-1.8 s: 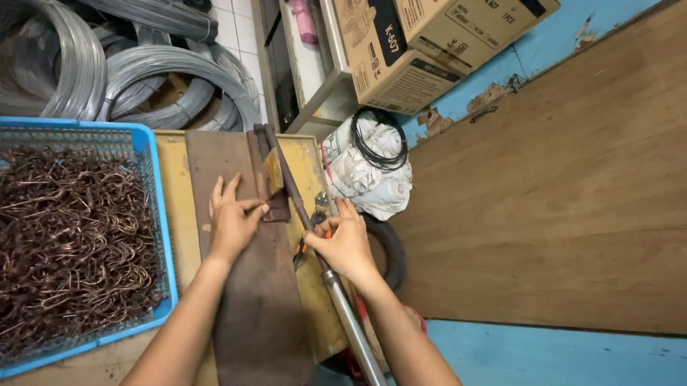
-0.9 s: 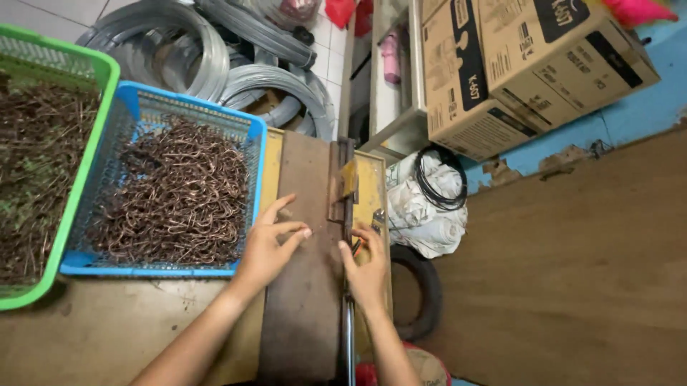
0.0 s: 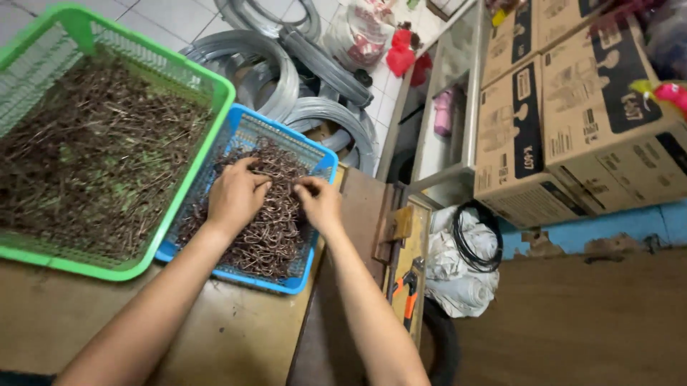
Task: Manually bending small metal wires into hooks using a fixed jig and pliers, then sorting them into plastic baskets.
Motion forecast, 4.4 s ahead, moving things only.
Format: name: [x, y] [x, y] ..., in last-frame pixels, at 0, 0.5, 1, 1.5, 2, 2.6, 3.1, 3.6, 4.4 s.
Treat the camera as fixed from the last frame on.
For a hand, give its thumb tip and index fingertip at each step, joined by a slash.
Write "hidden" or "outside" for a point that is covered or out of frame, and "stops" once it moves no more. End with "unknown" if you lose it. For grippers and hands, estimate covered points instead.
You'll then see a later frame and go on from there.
metal bending jig lever: [389, 295] [389, 295] [389, 295] [389, 295] [389, 295] [398, 313] [405, 327] [401, 325] [442, 323]
short copper wire piece: hidden hidden hidden [158, 159] [134, 156] [297, 199] [370, 219] [382, 227] [389, 231]
left hand: [267, 187]/[269, 180] [110, 190]/[101, 179] [100, 192]/[92, 181] [111, 182]/[97, 154] [112, 168]/[115, 160] [277, 201]/[283, 196] [363, 221]/[361, 218] [375, 218]/[375, 217] [379, 226]/[380, 225]
right hand: [297, 186]/[298, 181] [152, 169]/[157, 159] [137, 168]/[140, 160] [167, 146]/[169, 152] [152, 154]/[161, 141] [312, 200]/[308, 203] [401, 271]/[405, 270] [384, 314]/[396, 326] [420, 309]/[432, 326]

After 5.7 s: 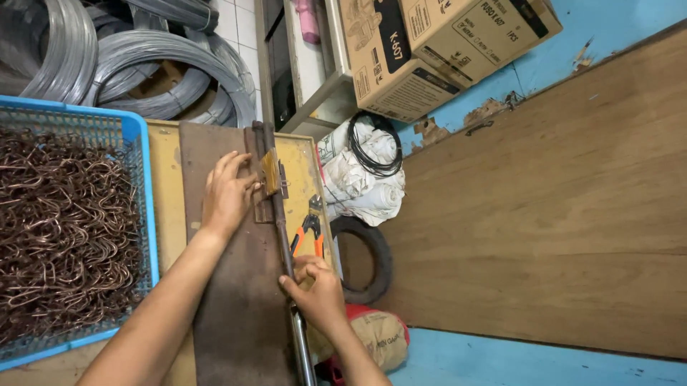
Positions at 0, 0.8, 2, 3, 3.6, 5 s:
short copper wire piece: [264, 186] [267, 185] hidden hidden [270, 192] [262, 234]
left hand: [259, 186]/[260, 180] [261, 186]/[261, 178] [264, 177]/[261, 179] [269, 187]/[263, 180] [263, 187]/[264, 186] [247, 239]/[248, 232]
right hand: [282, 279]/[298, 290] [296, 240]/[286, 288] [281, 247]/[270, 290] [286, 252]/[272, 295] [281, 273]/[294, 281] [283, 274]/[295, 275]

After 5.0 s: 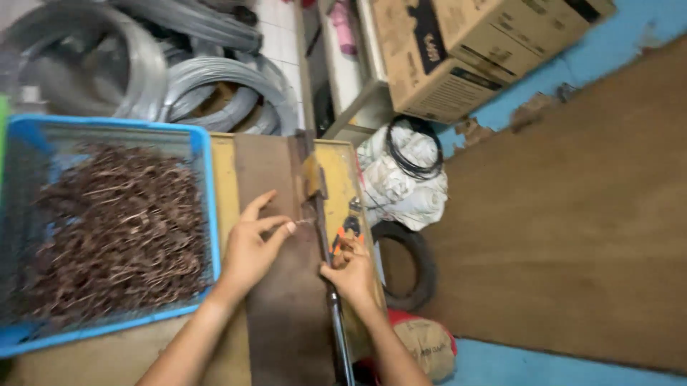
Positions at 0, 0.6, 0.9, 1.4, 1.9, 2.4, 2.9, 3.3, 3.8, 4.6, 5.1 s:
metal bending jig lever: [333, 292] [328, 289] [328, 289] [328, 289] [328, 289] [328, 289] [328, 289] [328, 289] [334, 293] [357, 282] [356, 281]
short copper wire piece: [304, 222] [166, 292] hidden hidden hidden hidden hidden hidden hidden hidden hidden
short copper wire piece: hidden hidden hidden hidden hidden [153, 239] [282, 210] [298, 198] [289, 189] [294, 191] [302, 190]
left hand: [291, 226]/[292, 221] [149, 299]/[151, 295] [138, 294]/[130, 290] outside outside [122, 256]/[128, 243] [268, 216]/[273, 208] [281, 202]/[279, 197] [274, 194]/[272, 192] [279, 196]/[275, 193] [293, 192]/[292, 190]
right hand: [324, 264]/[336, 266] [173, 291]/[170, 272] [156, 291]/[153, 280] outside outside [177, 223]/[182, 207] [299, 209]/[298, 204] [331, 238]/[341, 228] [324, 269]/[337, 270] [341, 254]/[352, 253] [340, 254]/[351, 253]

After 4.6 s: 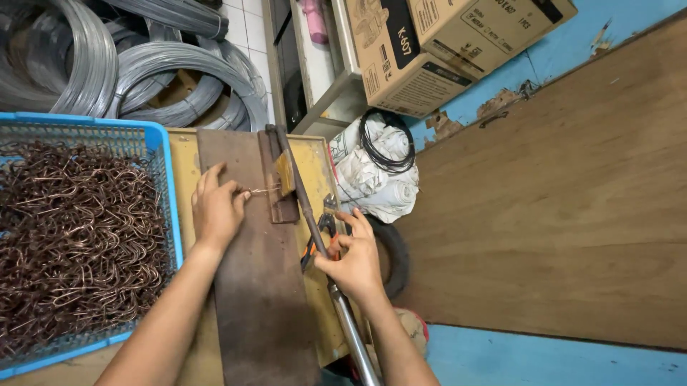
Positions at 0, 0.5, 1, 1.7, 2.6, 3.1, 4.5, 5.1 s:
metal bending jig lever: [333, 287] [333, 287] [330, 289] [324, 292] [312, 298] [313, 300] [311, 289] [311, 291]
short copper wire piece: [264, 191] [272, 190] [273, 189] [274, 185] [280, 183] [280, 183] hidden hidden
left hand: [247, 197]/[243, 194] [263, 192]/[262, 190] [262, 192]/[260, 189] [264, 189]/[262, 185] [273, 186]/[273, 183] [277, 184]/[276, 178] [280, 185]/[278, 183] [282, 183]/[277, 177]
right hand: [316, 258]/[327, 257] [315, 258]/[326, 257] [314, 262]/[327, 262] [310, 263]/[323, 260] [299, 269]/[312, 268] [310, 246]/[285, 260] [301, 239]/[288, 278] [302, 243]/[289, 285]

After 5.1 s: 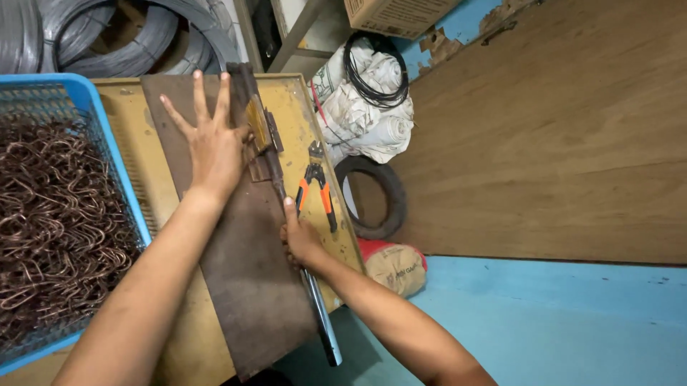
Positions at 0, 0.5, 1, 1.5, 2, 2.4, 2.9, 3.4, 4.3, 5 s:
metal bending jig lever: [301, 252] [300, 251] [300, 249] [302, 258] [309, 264] [325, 258] [300, 259] [294, 254] stops
short copper wire piece: hidden hidden hidden hidden [256, 149] [268, 177] [208, 188] [112, 318] hidden hidden
left hand: [253, 133]/[246, 126] [255, 131]/[243, 122] [255, 133]/[247, 128] [248, 141]/[252, 137] [250, 146]/[247, 143] [255, 179]/[253, 173] [193, 203]/[189, 193] [93, 338]/[91, 326] outside outside
right hand: [285, 201]/[278, 246] [281, 203]/[274, 243] [285, 200]/[279, 247] [284, 228]/[301, 233] [287, 227]/[309, 238] [298, 220]/[314, 218] [280, 230]/[294, 228] [132, 307]/[128, 292] outside outside

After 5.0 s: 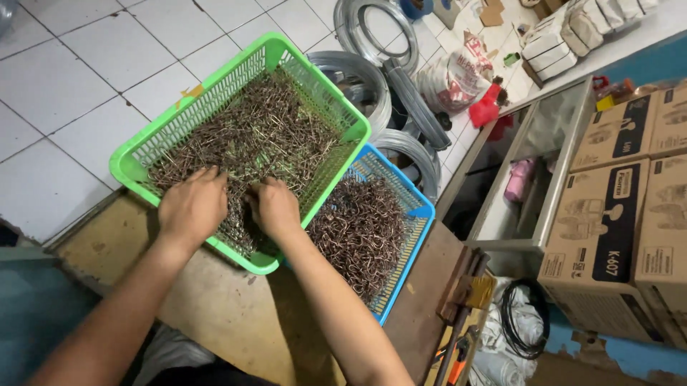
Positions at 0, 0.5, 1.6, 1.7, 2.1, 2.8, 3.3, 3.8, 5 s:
metal bending jig lever: [442, 370] [442, 370] [442, 370] [442, 370] [442, 370] outside outside outside outside
short copper wire piece: hidden hidden [446, 280] [450, 284] [463, 296] [460, 293] [454, 293] [469, 297] [476, 297]
left hand: [224, 190]/[229, 184] [240, 186]/[242, 182] [436, 277]/[441, 275] [442, 280]/[446, 278] [452, 290]/[456, 290] [453, 284]/[451, 282] [446, 285]/[443, 283] [468, 286]/[469, 274] [471, 285]/[472, 276]
right hand: [246, 201]/[251, 197] [271, 216]/[269, 222] [455, 280]/[446, 286] [458, 291]/[461, 282] [478, 302]/[477, 297] [455, 379]/outside outside outside [489, 382]/outside

